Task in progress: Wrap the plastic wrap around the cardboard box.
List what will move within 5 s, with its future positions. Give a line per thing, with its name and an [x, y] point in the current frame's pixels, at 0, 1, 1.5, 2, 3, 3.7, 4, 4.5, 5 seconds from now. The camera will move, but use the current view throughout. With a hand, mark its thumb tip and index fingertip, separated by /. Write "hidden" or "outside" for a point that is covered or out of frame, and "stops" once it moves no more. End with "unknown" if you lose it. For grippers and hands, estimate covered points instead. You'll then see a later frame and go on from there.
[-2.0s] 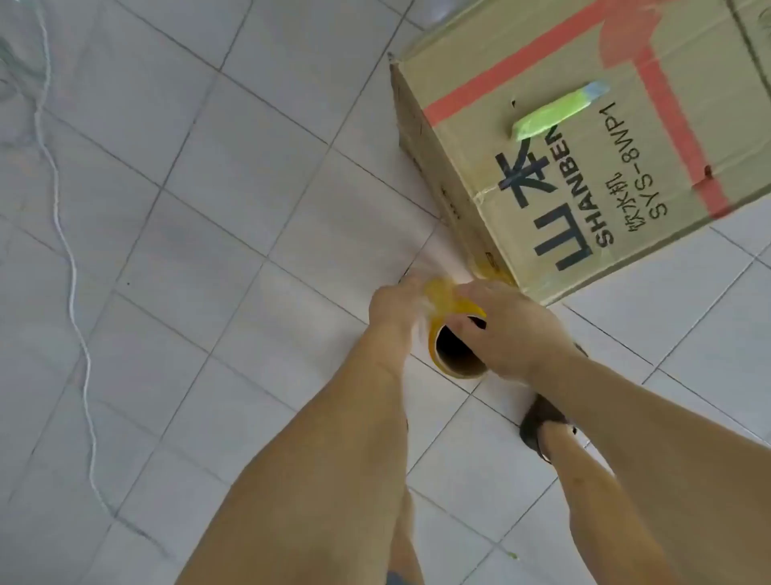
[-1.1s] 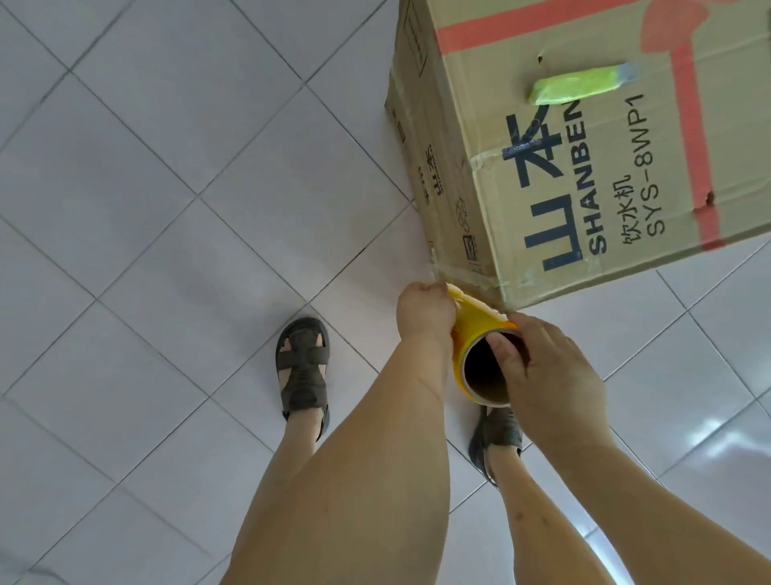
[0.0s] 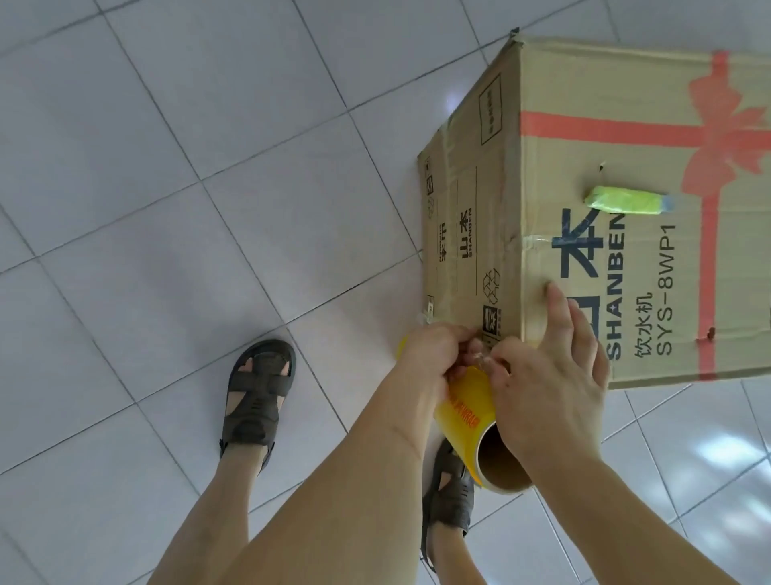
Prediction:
yellow roll of plastic wrap: [470, 416] [463, 412] [483, 414] [477, 407] [470, 412] [473, 410] [480, 412] [487, 416] [488, 412]
left hand: [470, 335]/[474, 338] [459, 339]/[462, 334] [434, 332]/[435, 326] [423, 317]/[431, 321] [415, 325]/[423, 321] [442, 316]/[431, 312] [459, 324]/[437, 305] [453, 307]/[440, 311] [462, 299]/[461, 315]
right hand: [487, 359]/[491, 377] [447, 390]/[417, 360] [471, 353]/[466, 334] [469, 354]/[462, 339] [475, 364]/[456, 350] [467, 363]/[455, 346] [478, 364]/[456, 342] [478, 364]/[459, 337] [490, 380]/[490, 354]

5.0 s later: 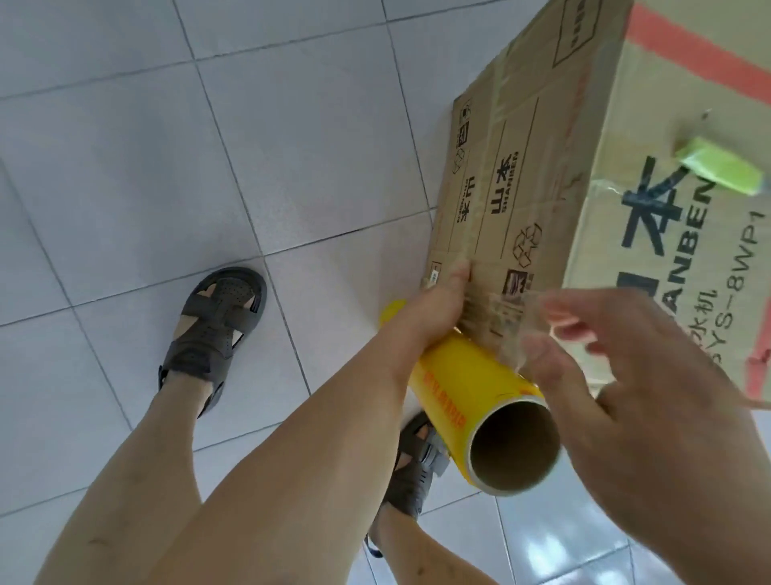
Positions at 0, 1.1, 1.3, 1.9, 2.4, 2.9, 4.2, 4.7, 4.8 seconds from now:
yellow roll of plastic wrap: [470, 398] [576, 444] [579, 432] [627, 451] [662, 448] [674, 450] outside outside outside
left hand: [471, 265]/[462, 289] [669, 359]/[535, 360] [629, 333]/[552, 348] [691, 353]/[587, 355] [680, 346]/[643, 382] [670, 358]/[627, 375] outside/[717, 401] unknown
right hand: [520, 330]/[522, 301] [631, 408]/[590, 380] [655, 400]/[590, 383] [694, 418]/[629, 392] [756, 413]/[649, 389] [758, 412]/[679, 430] outside outside outside

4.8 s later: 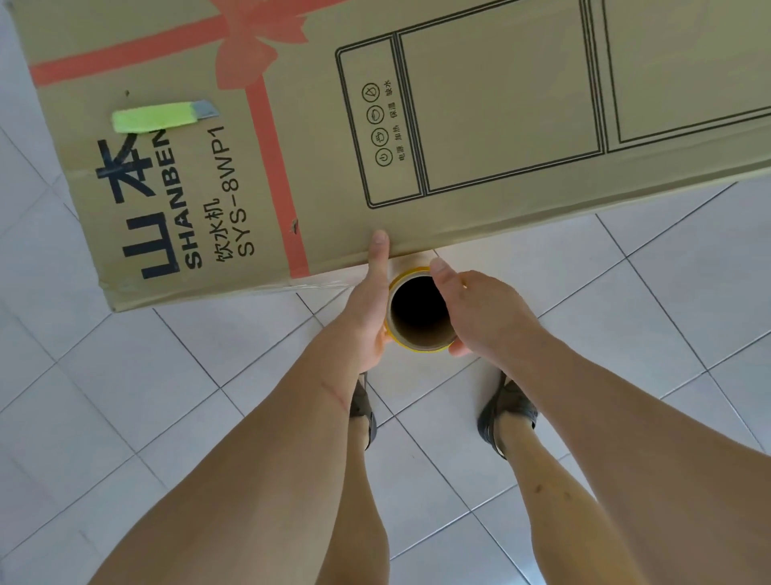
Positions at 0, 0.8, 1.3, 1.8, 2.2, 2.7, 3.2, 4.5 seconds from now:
yellow roll of plastic wrap: [423, 309] [487, 286] [506, 280] [538, 274] [572, 264] [616, 262] [662, 260] [762, 239]
left hand: [382, 226]/[419, 271] [453, 205]/[469, 254] [493, 203]/[495, 246] [503, 192]/[533, 244] [576, 178]/[556, 234] [581, 179]/[604, 233] [611, 174]/[652, 234] [716, 151]/[724, 215]
right hand: [432, 259]/[441, 292] [506, 227]/[501, 264] [532, 224]/[521, 251] [575, 209]/[549, 251] [613, 205]/[578, 236] [668, 207]/[623, 231] [720, 193]/[664, 232] outside/[764, 186]

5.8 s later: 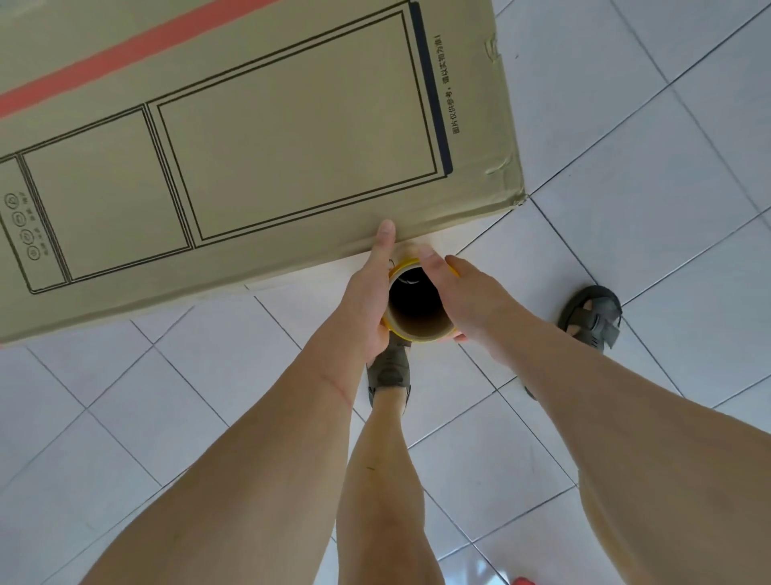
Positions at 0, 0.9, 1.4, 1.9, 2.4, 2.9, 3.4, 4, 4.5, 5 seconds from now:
yellow roll of plastic wrap: [420, 299] [479, 279] [518, 276] [558, 266] [578, 254] [589, 219] [590, 160] [561, 111] [550, 113] [552, 103]
left hand: [389, 216]/[418, 263] [455, 194]/[469, 245] [476, 179]/[498, 240] [490, 185]/[543, 236] [507, 178]/[553, 223] [507, 158]/[534, 196] [500, 140]/[516, 172] [478, 163]/[495, 168] [474, 216]/[473, 201] [445, 207]/[453, 165]
right hand: [422, 240]/[439, 256] [510, 223]/[488, 255] [548, 211]/[524, 243] [571, 200]/[558, 237] [569, 194]/[572, 210] [572, 173]/[570, 182] [562, 114]/[553, 121] [514, 81]/[526, 83] [495, 90]/[510, 90] [494, 72]/[503, 75]

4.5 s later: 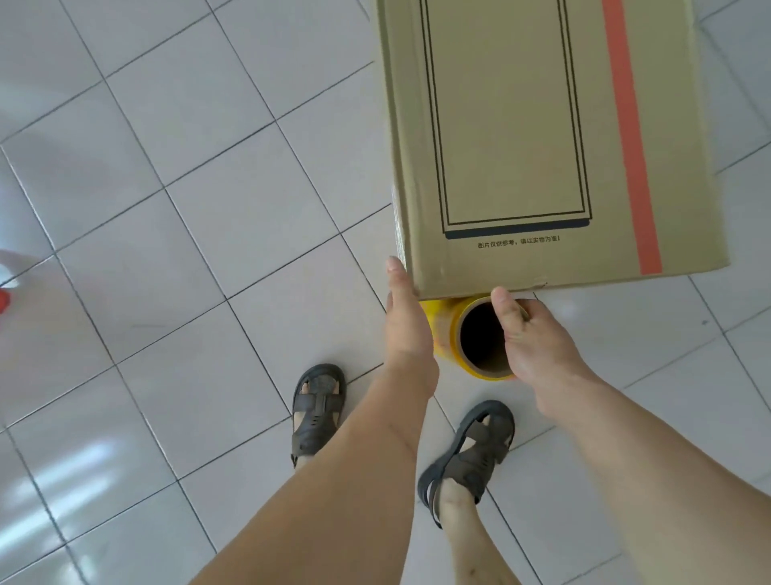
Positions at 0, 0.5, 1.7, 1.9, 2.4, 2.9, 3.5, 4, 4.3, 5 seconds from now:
yellow roll of plastic wrap: [472, 334] [480, 336] [522, 351] [539, 342] [559, 334] [606, 337] [666, 329] [684, 322] [716, 331] [767, 299]
left hand: [398, 256]/[412, 272] [412, 244]/[447, 263] [515, 254]/[519, 319] [542, 240]/[512, 300] [562, 241]/[544, 299] [584, 253]/[597, 312] [664, 240]/[623, 302] [691, 226]/[637, 284] [695, 234]/[674, 307] [733, 216]/[710, 271]
right hand: [499, 284]/[498, 308] [513, 284]/[511, 301] [534, 304]/[534, 304] [577, 296]/[550, 301] [597, 281]/[576, 296] [655, 284]/[615, 295] [717, 273]/[678, 284] [744, 275]/[707, 281] outside/[728, 280] outside

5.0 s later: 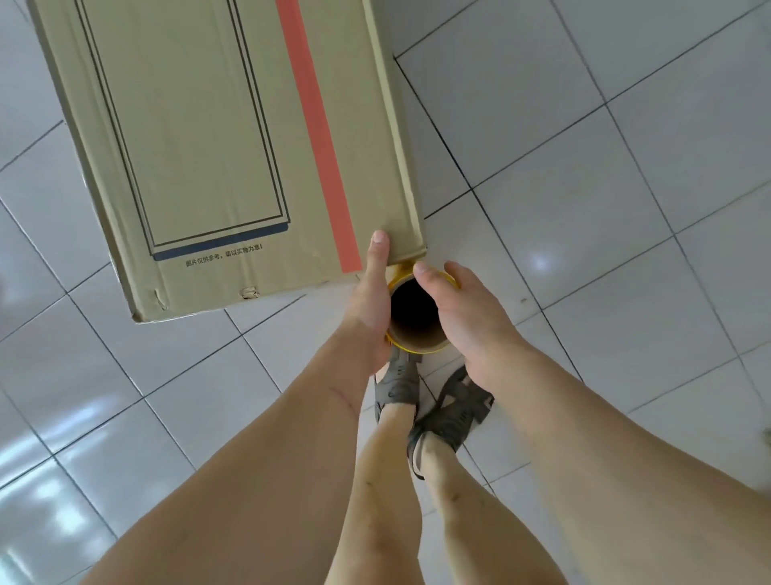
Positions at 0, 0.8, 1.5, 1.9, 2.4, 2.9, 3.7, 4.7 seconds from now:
yellow roll of plastic wrap: [420, 308] [476, 272] [483, 234] [484, 192] [458, 181] [456, 184] [451, 198] [468, 142]
left hand: [379, 227]/[415, 272] [382, 224]/[465, 246] [387, 204]/[443, 226] [385, 216]/[440, 210] [376, 220]/[402, 254] [360, 292]/[371, 243] [367, 286]/[376, 251] [371, 158]/[428, 152]
right hand: [424, 265]/[428, 263] [452, 232]/[457, 226] [449, 204]/[450, 185] [443, 192]/[433, 153] [416, 183]/[417, 160] [407, 175]/[410, 160] [405, 178]/[417, 169] [433, 141]/[414, 137]

